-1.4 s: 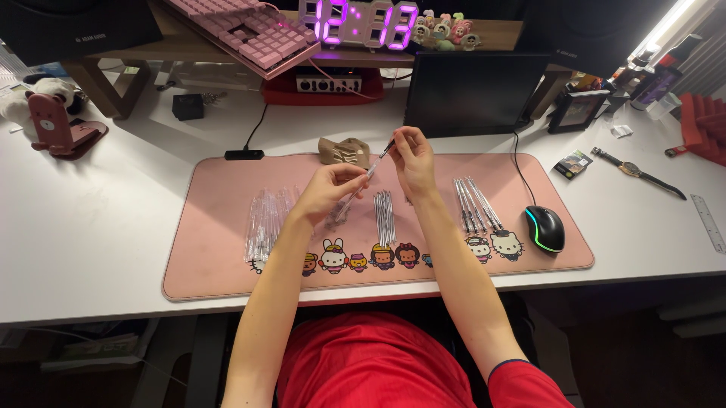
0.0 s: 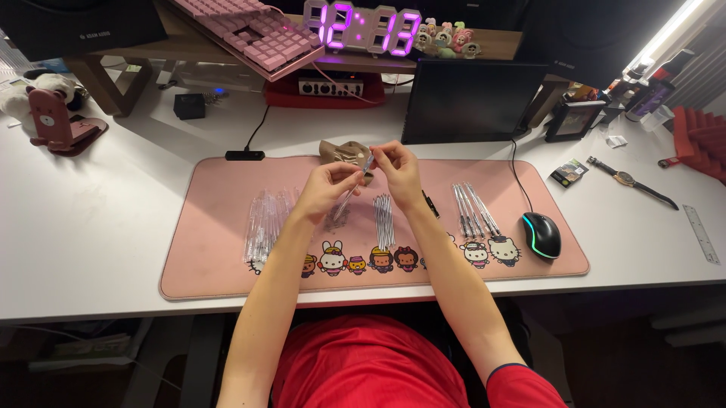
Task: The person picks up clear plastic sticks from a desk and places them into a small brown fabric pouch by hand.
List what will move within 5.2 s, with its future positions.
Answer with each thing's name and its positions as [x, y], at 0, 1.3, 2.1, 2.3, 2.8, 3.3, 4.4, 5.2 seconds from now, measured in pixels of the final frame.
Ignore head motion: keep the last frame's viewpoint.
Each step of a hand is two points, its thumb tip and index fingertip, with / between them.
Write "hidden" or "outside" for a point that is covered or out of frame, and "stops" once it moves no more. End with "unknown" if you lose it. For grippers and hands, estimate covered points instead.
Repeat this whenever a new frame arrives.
clear pen with black clicker: [357, 185] [357, 184] [348, 150] [343, 151] [346, 155] [347, 157] [361, 152] [351, 161]
left hand: [365, 175]/[363, 169] [366, 176]/[367, 173] [334, 150]/[337, 144] [327, 146]/[334, 143] [334, 146]/[344, 147] [335, 149]/[344, 149] [305, 139]/[352, 150] [350, 162]/[358, 160]
right hand: [376, 149]/[371, 146] [362, 160]/[369, 132] [374, 151]/[376, 149] [370, 157]/[362, 151] [382, 161]/[356, 150] [399, 149]/[361, 155] [397, 139]/[389, 140] [366, 155]/[354, 152]

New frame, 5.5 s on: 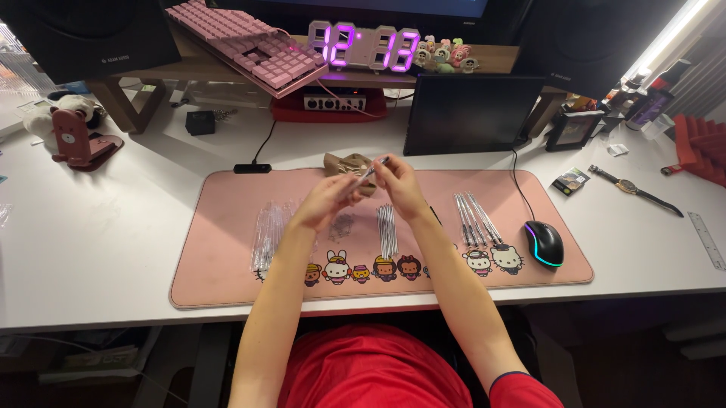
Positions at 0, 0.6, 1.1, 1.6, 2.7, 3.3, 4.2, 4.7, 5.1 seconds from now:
clear pen with black clicker: [361, 180] [360, 157] [351, 174] [352, 173] [351, 201] [368, 157] [423, 170] [459, 208] [460, 213]
left hand: [354, 173]/[364, 181] [329, 161]/[336, 153] [343, 164]/[352, 166] [339, 163]/[348, 163] [362, 177]/[370, 189] [312, 150]/[346, 159] [366, 197]/[376, 182] [303, 169]/[309, 164] [262, 220]/[247, 229]
right hand: [375, 162]/[370, 163] [388, 155]/[384, 154] [372, 196]/[351, 167] [383, 185]/[359, 169] [366, 174]/[358, 171] [402, 148]/[398, 147] [416, 170]/[417, 171] [449, 207]/[457, 190] [450, 198]/[460, 182]

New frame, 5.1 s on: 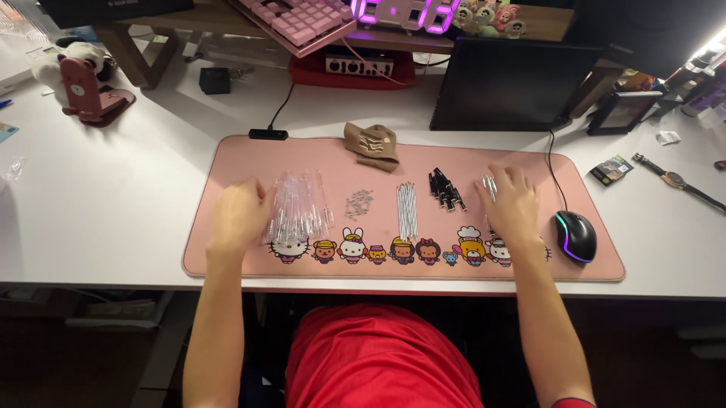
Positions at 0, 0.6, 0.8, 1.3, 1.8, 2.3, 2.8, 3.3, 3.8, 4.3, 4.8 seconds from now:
small brown fabric pouch: [371, 145] [361, 140] [359, 140] [380, 135] [385, 139] [389, 140] [388, 140] [404, 138] [402, 138] stops
clear plastic pen barrel: hidden hidden hidden [344, 147] [368, 139] [380, 139] [380, 134] [385, 145] stops
left hand: [277, 192]/[262, 201] [330, 181]/[320, 184] [329, 181]/[319, 188] [358, 133]/[357, 147] [376, 145]/[376, 133] [380, 150]/[369, 145] [380, 147]/[376, 153] [388, 157]/[379, 159] [386, 157]/[379, 160] [380, 151]/[375, 154] [372, 148]/[368, 152]
right hand: [477, 182]/[490, 167] [359, 159]/[362, 140] [358, 151]/[361, 139] [375, 136]/[374, 130] [377, 135]/[377, 128] [382, 131]/[382, 127] [378, 136]/[380, 135] [402, 122]/[396, 122] [406, 121]/[400, 124] [415, 122]/[406, 118] [413, 122]/[404, 124]

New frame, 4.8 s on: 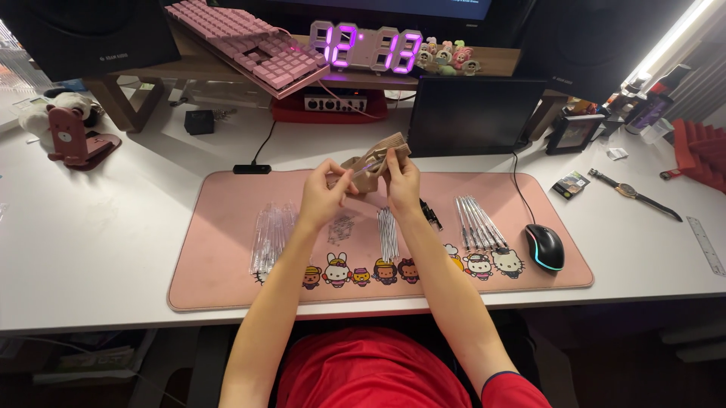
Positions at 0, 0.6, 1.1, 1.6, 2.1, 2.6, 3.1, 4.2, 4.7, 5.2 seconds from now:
small brown fabric pouch: [375, 163] [363, 168] [361, 166] [365, 165] [361, 167] [366, 163] [373, 162] [369, 164] [365, 166] [362, 171]
clear plastic pen barrel: [361, 170] [334, 154] [357, 159] [363, 163] [358, 169] [361, 171] [362, 170] [360, 172] [356, 173] [328, 146]
left hand: [352, 172]/[348, 176] [345, 162]/[344, 152] [367, 173]/[359, 174] [368, 179]/[362, 180] [363, 180]/[356, 180] [368, 182]/[360, 182] [359, 179]/[354, 179] [361, 178]/[356, 173] [358, 178]/[353, 176] [319, 155]/[321, 161]
right hand: [389, 147]/[381, 150] [363, 156]/[362, 159] [360, 161]/[358, 155] [367, 158]/[364, 159] [362, 160]/[360, 154] [370, 155]/[370, 146] [386, 149]/[384, 138] [386, 151]/[386, 145] [376, 158]/[373, 158] [377, 146]/[380, 143]

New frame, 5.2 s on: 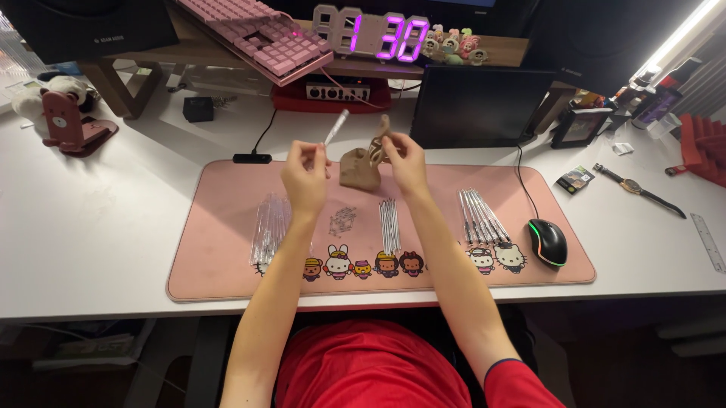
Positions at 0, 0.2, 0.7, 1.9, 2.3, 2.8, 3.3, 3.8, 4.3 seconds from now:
clear plastic pen barrel: [330, 136] [320, 132] [316, 151] [306, 150] [338, 159] [344, 148] [352, 153] [354, 158] [369, 173]
tiny metal spring: hidden hidden hidden hidden [377, 157] [392, 151] [389, 151] [388, 153] hidden
left hand: [321, 146]/[323, 151] [313, 143]/[313, 144] [306, 136]/[309, 140] [296, 131]/[305, 137] [334, 145]/[339, 142] [330, 147]/[330, 145] [337, 150]/[337, 148] [343, 155]/[343, 153] [366, 180]/[365, 176]
right hand: [380, 137]/[383, 134] [362, 146]/[366, 137] [354, 185]/[354, 174] [335, 192]/[337, 190] [376, 158]/[380, 153] [399, 146]/[398, 145] [397, 147]/[395, 146] [392, 149]/[390, 149] [402, 146]/[395, 148]

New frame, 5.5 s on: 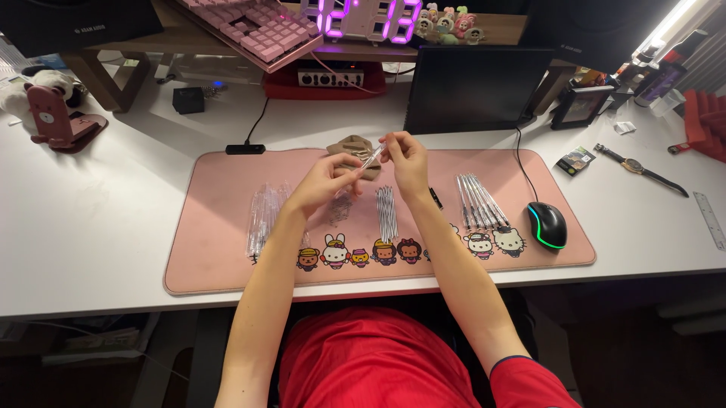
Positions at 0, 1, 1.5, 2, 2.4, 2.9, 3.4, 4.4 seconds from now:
clear plastic pen barrel: [363, 169] [363, 252] [365, 254] [366, 256] [359, 259] stops
thin white pen refill: hidden hidden hidden [401, 208] [367, 142] [330, 130] [365, 134] [365, 138]
left hand: [362, 172]/[365, 166] [358, 260]/[354, 256] [358, 260]/[357, 247] [357, 270]/[359, 246] [364, 167]/[364, 169] [334, 149]/[335, 149] [361, 157]/[361, 153] [364, 155]/[364, 164]
right hand: [389, 133]/[380, 139] [399, 198]/[401, 201] [394, 194]/[402, 200] [396, 196]/[407, 199] [367, 138]/[366, 138] [345, 148]/[345, 142] [357, 137]/[354, 135] [372, 134]/[371, 137]

